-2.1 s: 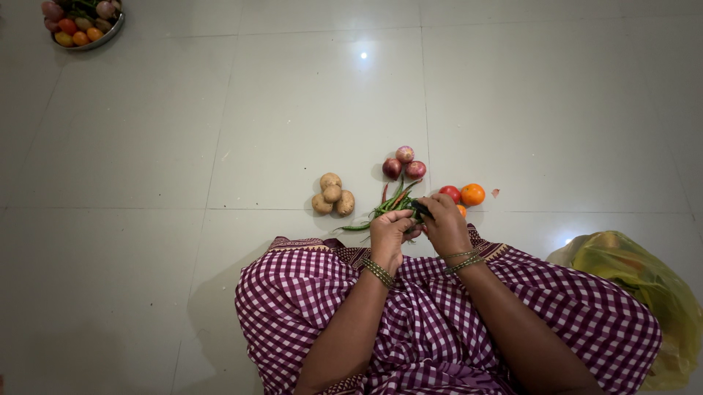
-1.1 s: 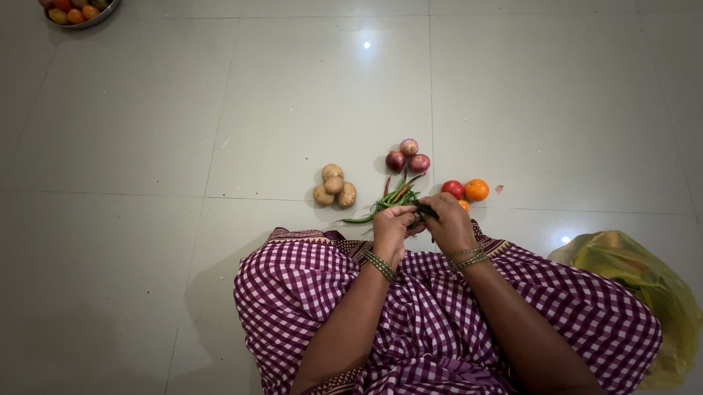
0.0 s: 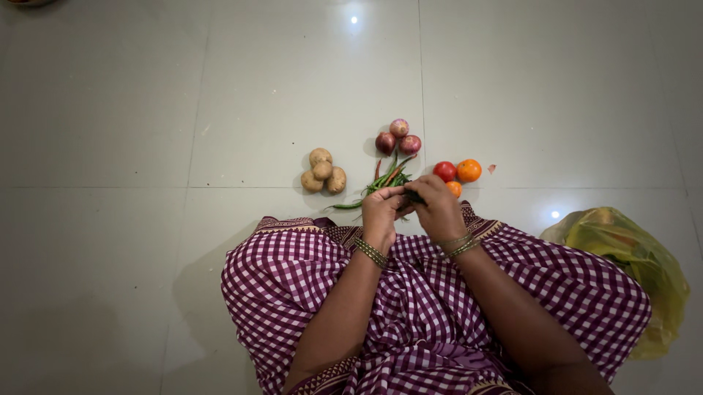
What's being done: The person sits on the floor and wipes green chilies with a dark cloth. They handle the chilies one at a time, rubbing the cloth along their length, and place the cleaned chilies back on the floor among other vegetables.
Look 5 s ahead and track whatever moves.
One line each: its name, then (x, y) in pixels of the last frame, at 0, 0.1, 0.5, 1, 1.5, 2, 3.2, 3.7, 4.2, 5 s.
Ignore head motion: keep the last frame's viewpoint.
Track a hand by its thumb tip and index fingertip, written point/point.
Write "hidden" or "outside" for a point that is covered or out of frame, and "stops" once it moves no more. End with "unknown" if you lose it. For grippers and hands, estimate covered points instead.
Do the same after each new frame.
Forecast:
dark cloth: (414, 196) (415, 195) (420, 191) (426, 189) (426, 187) (422, 191) (420, 187) (413, 195) (409, 193) (431, 182)
bunch of green chilies: hidden hidden (413, 196) (416, 195) (417, 196) (415, 197) (412, 195) (406, 185) (401, 175) (411, 182)
left hand: (403, 195)/(407, 189) (404, 197)/(406, 190) (406, 197)/(408, 189) (408, 199)/(411, 191) (409, 199)/(412, 192) (408, 200)/(411, 192) (405, 197)/(407, 188) (404, 197)/(406, 189) (391, 188)/(391, 181) (400, 194)/(400, 186)
right hand: (414, 199)/(409, 184) (413, 198)/(409, 183) (420, 191)/(416, 177) (424, 188)/(419, 176) (426, 185)/(424, 176) (422, 190)/(419, 180) (423, 189)/(419, 176) (414, 197)/(411, 183) (409, 199)/(408, 183) (430, 184)/(429, 169)

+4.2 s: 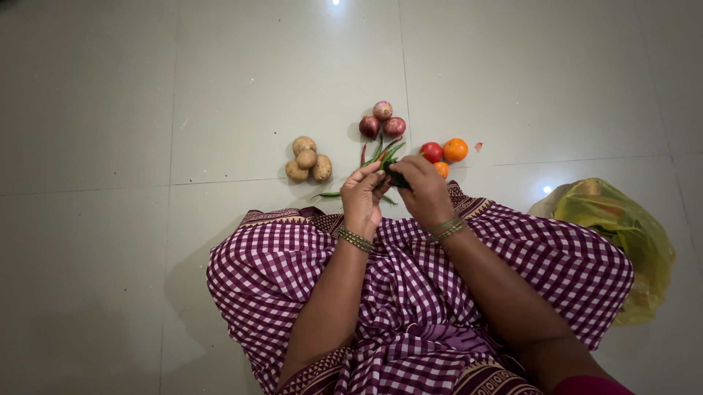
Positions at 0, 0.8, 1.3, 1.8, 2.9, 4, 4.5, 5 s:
dark cloth: (397, 176) (419, 163) (421, 162) (416, 166) (394, 178) (395, 179) (400, 174) (408, 166)
bunch of green chilies: (389, 157) (399, 164) (400, 164) (399, 163) (388, 173) (393, 165) (390, 172) (397, 176)
right hand: (396, 182)/(395, 166) (418, 165)/(416, 149) (420, 163)/(421, 150) (414, 169)/(415, 153) (395, 180)/(391, 165) (396, 185)/(393, 166) (397, 178)/(397, 165) (408, 168)/(407, 156)

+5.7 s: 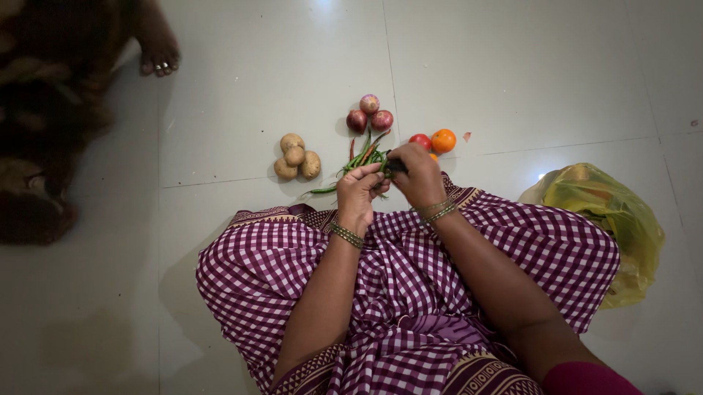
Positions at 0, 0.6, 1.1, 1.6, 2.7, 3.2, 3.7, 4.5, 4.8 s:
bunch of green chilies: (387, 170) (387, 172) (390, 172) (391, 171) (383, 172) (373, 155) (376, 153) (378, 153) (383, 159)
left hand: (379, 174)/(380, 166) (379, 174)/(381, 166) (382, 175)/(384, 167) (381, 174)/(382, 167) (379, 175)/(381, 168) (363, 167)/(361, 160) (370, 169)/(369, 162) stops

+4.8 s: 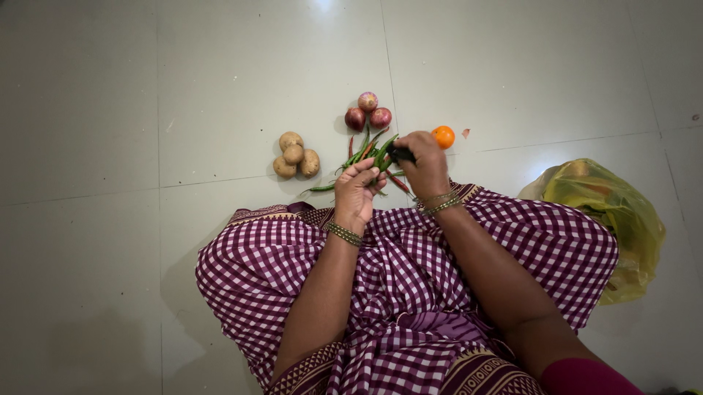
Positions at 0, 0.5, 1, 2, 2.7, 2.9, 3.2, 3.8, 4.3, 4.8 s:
dark cloth: (401, 154) (402, 154) (399, 159) (386, 169) (400, 155) (406, 153) (391, 164) (409, 151) (391, 166) (393, 163)
bunch of green chilies: (384, 157) (384, 157) (384, 156) (380, 150) (381, 155) (383, 155) (379, 151) (380, 152) (374, 169) (377, 163)
right hand: (399, 155)/(398, 142) (402, 155)/(398, 142) (395, 159)/(396, 147) (383, 170)/(382, 158) (394, 156)/(395, 146) (400, 152)/(401, 142) (386, 166)/(387, 154) (401, 150)/(405, 141) (388, 169)/(385, 156) (389, 165)/(387, 153)

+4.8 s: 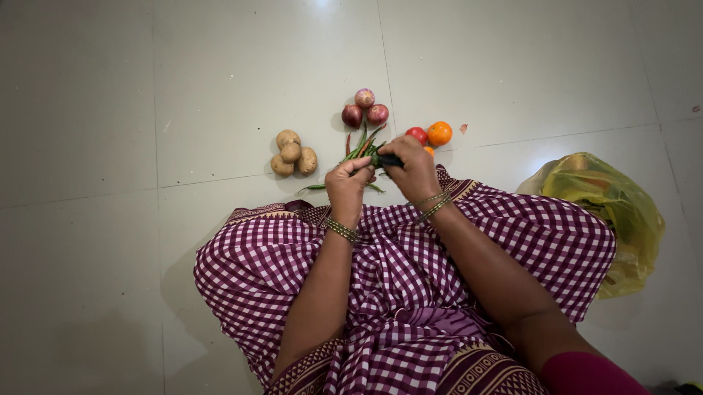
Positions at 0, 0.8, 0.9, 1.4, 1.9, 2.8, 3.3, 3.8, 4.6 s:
dark cloth: (389, 160) (516, 109) (534, 104) (540, 98) (532, 100) (530, 102) (540, 101) outside hidden
red chili: (394, 178) (394, 178) (394, 178) (392, 154) (373, 182) (355, 125) (375, 148) stops
small green chili: (411, 166) (411, 166) (411, 166) (411, 166) (424, 181) (384, 123) hidden hidden hidden
left hand: (371, 165)/(371, 155) (352, 176)/(358, 162) (359, 175)/(365, 160) (403, 178)/(407, 169) (401, 188)/(402, 187) (361, 153)/(364, 156) (359, 156)/(370, 149) (394, 236)/(398, 236) (398, 255)/(397, 258)
right hand: (385, 163)/(382, 151) (521, 93)/(529, 82) (545, 85)/(555, 76) (554, 80)/(562, 73) (540, 83)/(550, 76) (538, 85)/(546, 80) (551, 80)/(560, 74) outside (606, 190)/(614, 185)

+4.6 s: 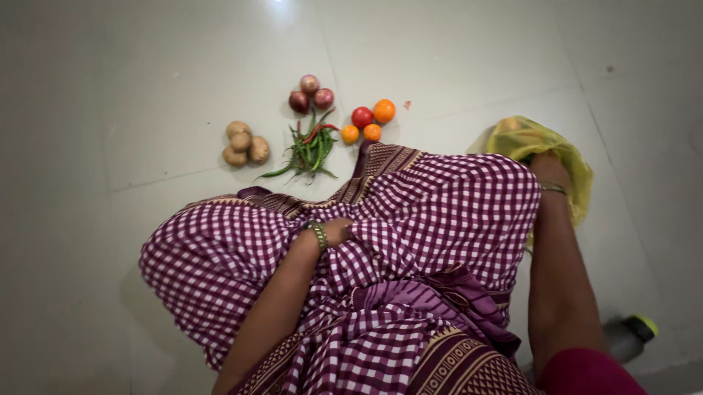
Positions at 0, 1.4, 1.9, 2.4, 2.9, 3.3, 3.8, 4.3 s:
dark cloth: hidden hidden (614, 210) (420, 173) (341, 188) (356, 177) (343, 184) (347, 173)
long curved green chili: hidden hidden (596, 190) (380, 144) (284, 150) (280, 148) (330, 169) (339, 149)
long green chili: hidden hidden (615, 176) (411, 123) (330, 155) (342, 152) (337, 153) (344, 143)
left hand: (352, 232)/(352, 236) (350, 230)/(353, 231) (344, 227)/(357, 221) (350, 199)/(354, 190) (277, 142)/(288, 142) (281, 142)/(287, 139) (330, 162)/(337, 163) (326, 166)/(336, 162)
right hand: (533, 153)/(541, 148) (530, 173)/(539, 180) (623, 174)/(621, 182) (414, 139)/(413, 146) (329, 165)/(319, 158) (343, 140)/(334, 152) (327, 159)/(325, 154) (336, 142)/(335, 144)

